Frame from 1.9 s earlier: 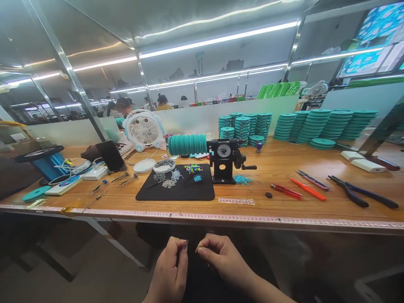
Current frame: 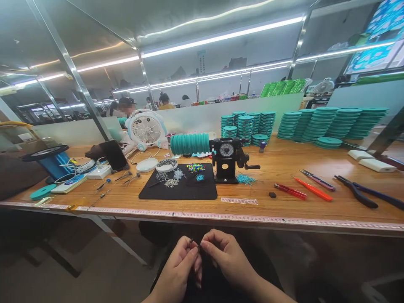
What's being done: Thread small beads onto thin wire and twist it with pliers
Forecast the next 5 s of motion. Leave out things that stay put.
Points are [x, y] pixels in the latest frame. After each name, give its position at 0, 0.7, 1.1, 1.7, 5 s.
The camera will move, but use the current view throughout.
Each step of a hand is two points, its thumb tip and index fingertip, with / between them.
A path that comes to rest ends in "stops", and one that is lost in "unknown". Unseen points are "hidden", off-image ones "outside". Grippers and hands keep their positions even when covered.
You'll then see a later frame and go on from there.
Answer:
right hand: [202, 241]/[204, 249] [209, 248]/[201, 256] [210, 248]/[202, 258] [210, 241]/[204, 248] unknown

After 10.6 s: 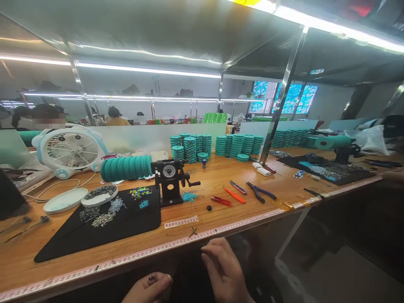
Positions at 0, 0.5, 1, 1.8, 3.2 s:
thin wire threaded with small beads: [194, 232] [189, 239] [187, 261] [168, 300] [256, 228]
right hand: [206, 256]/[200, 252] [198, 234]/[194, 239] [199, 257]/[196, 267] [170, 294]/outside [267, 227]/[269, 241]

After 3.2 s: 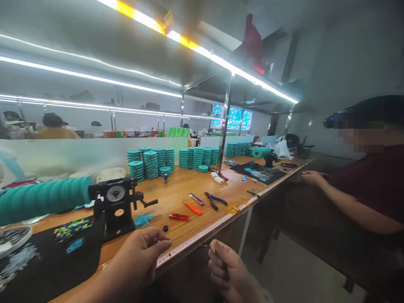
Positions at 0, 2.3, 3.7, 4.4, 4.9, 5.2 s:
thin wire threaded with small beads: [205, 247] outside outside outside outside outside
left hand: [177, 240]/[167, 251] outside outside outside outside outside
right hand: [215, 242]/[218, 258] [154, 288]/outside outside outside outside outside

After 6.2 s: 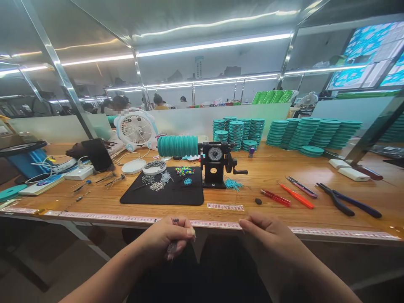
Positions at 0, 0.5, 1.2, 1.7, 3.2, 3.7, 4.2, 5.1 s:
bunch of small dark beads and metal fittings on wire loops: [172, 247] [184, 252] [185, 224] [170, 223] hidden hidden hidden hidden
thin wire threaded with small beads: [194, 237] [208, 243] [204, 214] [189, 215] hidden hidden hidden hidden
left hand: [195, 232]/[190, 238] [206, 238]/[200, 242] [206, 212]/[199, 215] [189, 213]/[186, 216] [145, 174]/[145, 175] [138, 160]/[137, 160] [139, 158]/[137, 156] [199, 242]/[204, 252]
right hand: [240, 219]/[255, 236] [219, 264]/[210, 231] [209, 193]/[209, 208] [226, 183]/[226, 197] [235, 189]/[236, 201] [234, 194]/[235, 201] [232, 192]/[234, 206] [222, 212]/[219, 236]

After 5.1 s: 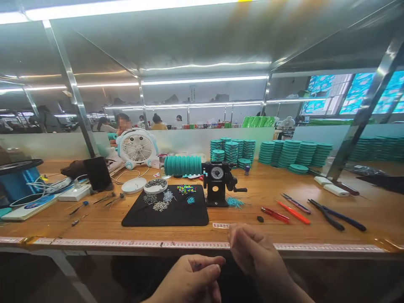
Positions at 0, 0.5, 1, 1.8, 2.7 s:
bunch of small dark beads and metal fittings on wire loops: hidden [153, 264] outside outside hidden
left hand: [216, 262]/[220, 275] [173, 251]/[171, 259] [193, 272]/[191, 282] [195, 263]/[193, 275] [201, 294]/[197, 293]

